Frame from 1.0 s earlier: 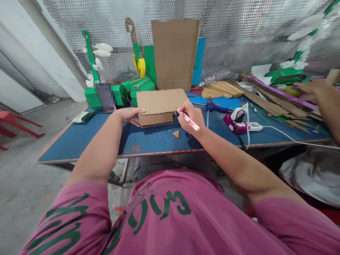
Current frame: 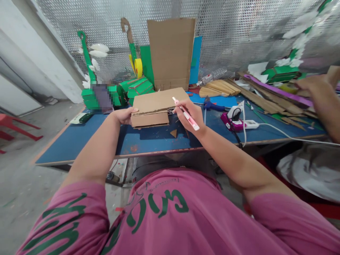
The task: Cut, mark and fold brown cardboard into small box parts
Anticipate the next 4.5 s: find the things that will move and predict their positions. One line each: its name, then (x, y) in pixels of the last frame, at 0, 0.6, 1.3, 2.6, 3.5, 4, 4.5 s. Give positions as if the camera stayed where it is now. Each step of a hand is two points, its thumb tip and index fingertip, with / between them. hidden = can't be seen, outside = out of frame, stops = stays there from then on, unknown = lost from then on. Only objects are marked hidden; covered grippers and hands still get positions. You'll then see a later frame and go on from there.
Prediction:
flat brown cardboard sheet: (159, 101) (160, 100) (160, 98) (179, 94) (179, 103) (175, 98) (175, 96)
small folded cardboard box: (150, 120) (151, 120) (153, 119) (163, 112) stops
white and pink marker: (187, 115) (185, 114) (184, 111) (174, 115) (176, 112) stops
left hand: (139, 111)/(146, 118) (139, 112)/(145, 118) (141, 111)/(144, 116) (166, 112)/(160, 102) (164, 109)/(164, 106) unknown
right hand: (177, 109)/(176, 107) (176, 110)/(175, 104) (177, 110)/(175, 103) (163, 127)/(163, 113) (166, 124)/(168, 110) (169, 122)/(167, 115) (169, 124)/(168, 113)

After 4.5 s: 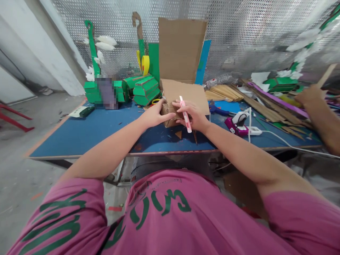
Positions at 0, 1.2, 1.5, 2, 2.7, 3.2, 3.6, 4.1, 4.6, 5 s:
flat brown cardboard sheet: (184, 97) (173, 99) (174, 98) stops
white and pink marker: (185, 115) (192, 105) (197, 104) stops
left hand: (174, 115)/(170, 101) (162, 102)/(162, 110) (160, 100)/(157, 106) (161, 104)/(159, 103) (161, 112)/(158, 103) (162, 113)/(159, 105) (163, 113)/(161, 105) (164, 118)/(166, 104) (162, 126)/(168, 105) (164, 119)/(167, 105)
right hand: (176, 124)/(176, 114) (184, 113)/(188, 101) (191, 108)/(194, 100) (195, 105)/(197, 98) stops

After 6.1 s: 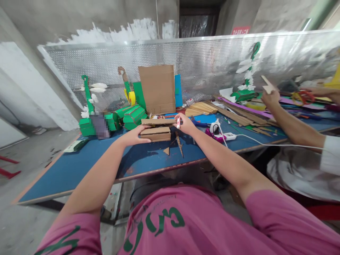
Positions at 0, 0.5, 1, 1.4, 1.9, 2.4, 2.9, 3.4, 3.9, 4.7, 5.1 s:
left hand: (150, 142)/(152, 127) (150, 138)/(149, 121) (149, 132)/(142, 114) (149, 131)/(142, 114) (148, 131)/(145, 118) (146, 127)/(144, 117) (143, 124)/(142, 119) (142, 123)/(141, 120) (142, 124)/(142, 121) (142, 125)/(143, 122) (140, 122)/(142, 121)
right hand: (175, 125)/(175, 120) (174, 125)/(176, 120) (174, 124)/(176, 120) (174, 125)/(176, 120) (174, 125)/(175, 121) (174, 126)/(175, 122) (173, 128)/(173, 123) (172, 131)/(172, 126) stops

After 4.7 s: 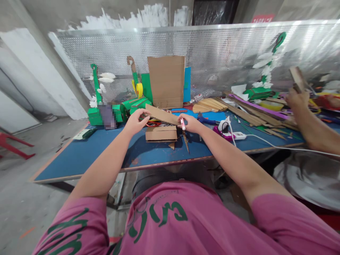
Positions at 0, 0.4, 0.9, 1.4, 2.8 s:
flat brown cardboard sheet: (163, 115) (162, 113) (164, 108) (161, 108) (155, 110)
white and pink marker: (183, 123) (183, 123) (187, 117) (185, 119) (182, 126)
left hand: (149, 118)/(150, 115) (148, 115)/(149, 114) (146, 112)/(148, 111) (144, 121)/(144, 121) (150, 120)/(147, 124)
right hand: (179, 127)/(179, 122) (179, 125)/(179, 120) (182, 119)/(184, 113) (180, 122)/(179, 115) (176, 127)/(177, 123)

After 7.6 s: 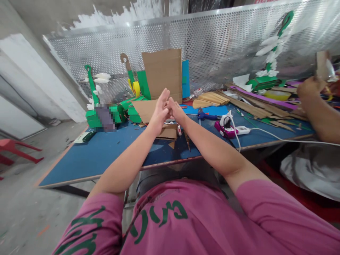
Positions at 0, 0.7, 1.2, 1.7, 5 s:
left hand: (167, 108)/(168, 90) (132, 95)/(157, 97) (145, 98)/(156, 94) (147, 99)/(155, 101) (160, 103)/(165, 103)
right hand: (165, 98)/(164, 110) (150, 115)/(150, 118) (147, 124)/(153, 127) (153, 123)/(156, 123) (158, 113)/(149, 104)

